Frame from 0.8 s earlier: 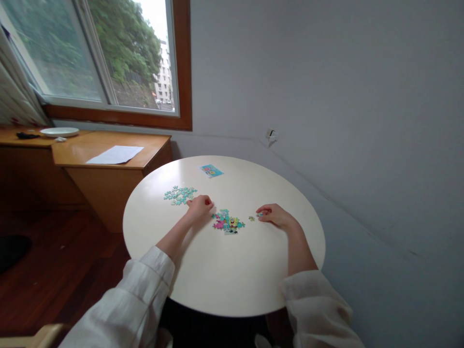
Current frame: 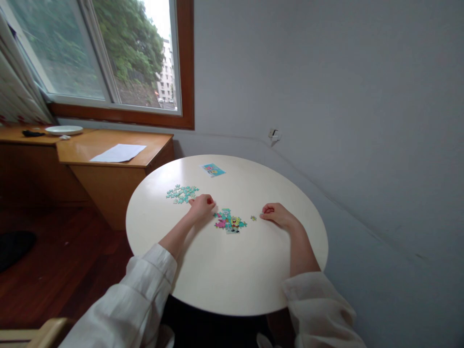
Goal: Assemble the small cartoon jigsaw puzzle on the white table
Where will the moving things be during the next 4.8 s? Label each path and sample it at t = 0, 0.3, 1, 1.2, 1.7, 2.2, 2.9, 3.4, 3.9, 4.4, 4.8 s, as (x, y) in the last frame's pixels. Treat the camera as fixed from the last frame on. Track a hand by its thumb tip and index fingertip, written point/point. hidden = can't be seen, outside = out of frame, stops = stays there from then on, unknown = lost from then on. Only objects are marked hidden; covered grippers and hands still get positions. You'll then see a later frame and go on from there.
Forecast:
pink and teal jigsaw piece: (262, 216) (264, 214) (234, 209) (233, 211) (228, 212) (228, 213) (224, 216) (222, 217) (220, 221) (220, 229) (220, 230)
left hand: (213, 203)/(212, 207) (213, 203)/(212, 207) (219, 202)/(218, 206) (222, 203)/(221, 207) (228, 209)/(227, 213) (227, 213)/(228, 214) (222, 214)/(224, 217) (218, 217)/(222, 219) (220, 223)/(220, 223) (218, 227)/(219, 228) (216, 226)/(219, 229)
right hand: (260, 217)/(263, 215) (256, 206)/(260, 206) (234, 209)/(235, 205) (232, 211)/(233, 209) stops

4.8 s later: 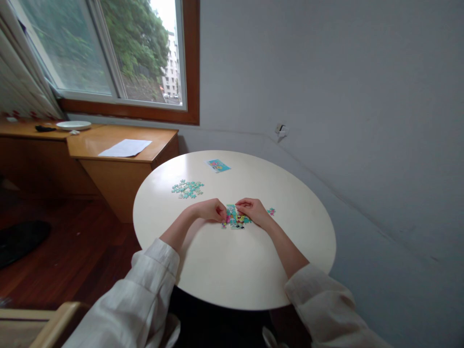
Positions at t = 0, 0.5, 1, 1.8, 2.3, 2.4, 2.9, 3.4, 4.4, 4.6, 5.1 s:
right hand: (235, 208)/(236, 207) (235, 208)/(236, 207) (235, 208)/(235, 207) (235, 209)/(235, 207) (235, 208)/(236, 207) (234, 209)/(236, 209) (228, 229)/(225, 223) (227, 229)/(225, 224) (226, 229)/(225, 224) (225, 227)/(224, 224) (226, 225)/(224, 224)

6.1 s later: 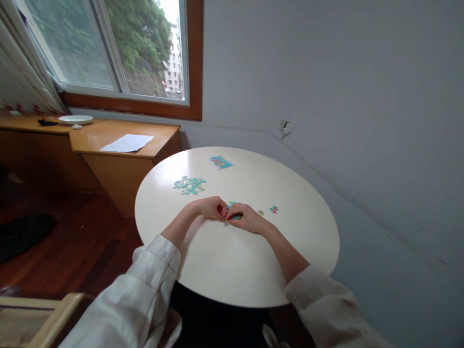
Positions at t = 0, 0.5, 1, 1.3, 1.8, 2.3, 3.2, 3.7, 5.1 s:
yellow-green jigsaw piece: (261, 212) (261, 212) (261, 212) (261, 212) (261, 212) (262, 210) (262, 209) (263, 209) (249, 199)
left hand: (223, 222)/(221, 219) (222, 220)/(221, 218) (224, 216)/(222, 215) (224, 213)/(223, 213) (227, 224)/(223, 215) (226, 217)/(222, 213) (224, 203)/(225, 205) stops
right hand: (228, 221)/(225, 222) (232, 216)/(227, 218) (232, 216)/(225, 220) (231, 220)/(226, 226) (260, 198)/(255, 198) (259, 214)/(261, 211) (261, 211)/(259, 208) (260, 210)/(261, 208) (248, 197)/(247, 197)

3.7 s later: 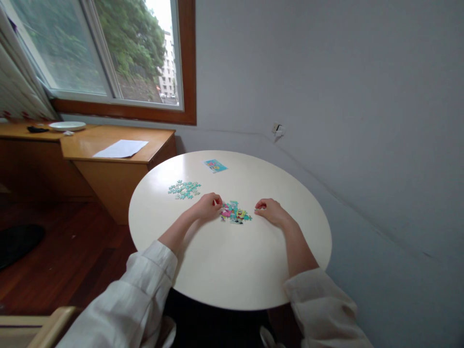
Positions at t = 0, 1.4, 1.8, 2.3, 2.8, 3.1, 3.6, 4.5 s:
yellow-green jigsaw piece: (257, 211) (244, 201) (239, 205) (232, 213) (231, 218) (230, 220) stops
right hand: (255, 212)/(256, 210) (243, 199)/(242, 199) (237, 204)/(238, 204) (231, 215)/(233, 217) (228, 218)/(232, 221) (227, 219)/(230, 222) (226, 219)/(230, 222) (228, 218)/(236, 218)

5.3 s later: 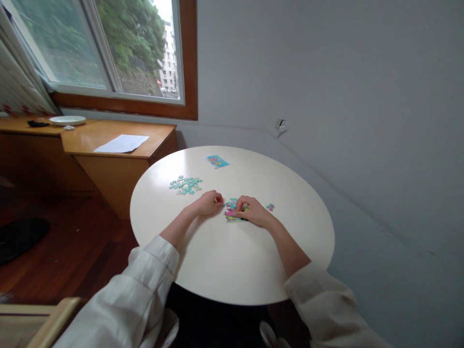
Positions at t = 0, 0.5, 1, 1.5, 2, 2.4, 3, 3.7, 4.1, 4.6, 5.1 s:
blue and magenta jigsaw piece: (270, 207) (270, 207) (270, 207) (270, 207) (270, 207) (270, 207) (269, 207) (263, 203) (264, 204) (263, 203) (262, 194)
left hand: (221, 204)/(222, 205) (221, 203)/(222, 206) (218, 198)/(219, 200) (215, 194)/(217, 197) (215, 192)/(217, 196) (215, 193)/(216, 196) (214, 190)/(215, 194) stops
right hand: (233, 214)/(239, 214) (230, 215)/(240, 215) (230, 197)/(233, 181) (222, 205)/(225, 190) (221, 210)/(224, 198) (251, 198)/(252, 190) (270, 210)/(269, 208) (263, 202)/(263, 205) (261, 207)/(263, 204) (261, 206)/(262, 202) (261, 192)/(258, 190)

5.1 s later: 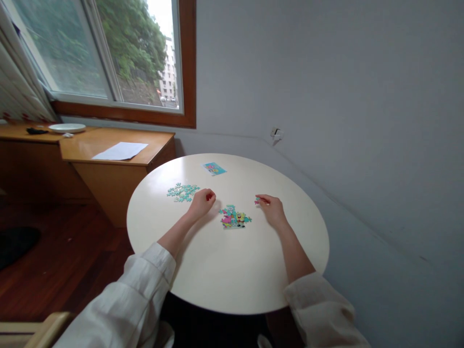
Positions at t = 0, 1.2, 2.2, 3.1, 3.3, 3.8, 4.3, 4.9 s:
blue and magenta jigsaw piece: (257, 201) (244, 209) (245, 207) (227, 214) stops
left hand: (212, 197)/(215, 200) (218, 210)/(221, 211) (219, 210)/(222, 211) (220, 213)/(225, 213) stops
right hand: (257, 199)/(255, 197) (243, 209)/(242, 207) (243, 205)/(243, 204) (228, 215)/(226, 213) stops

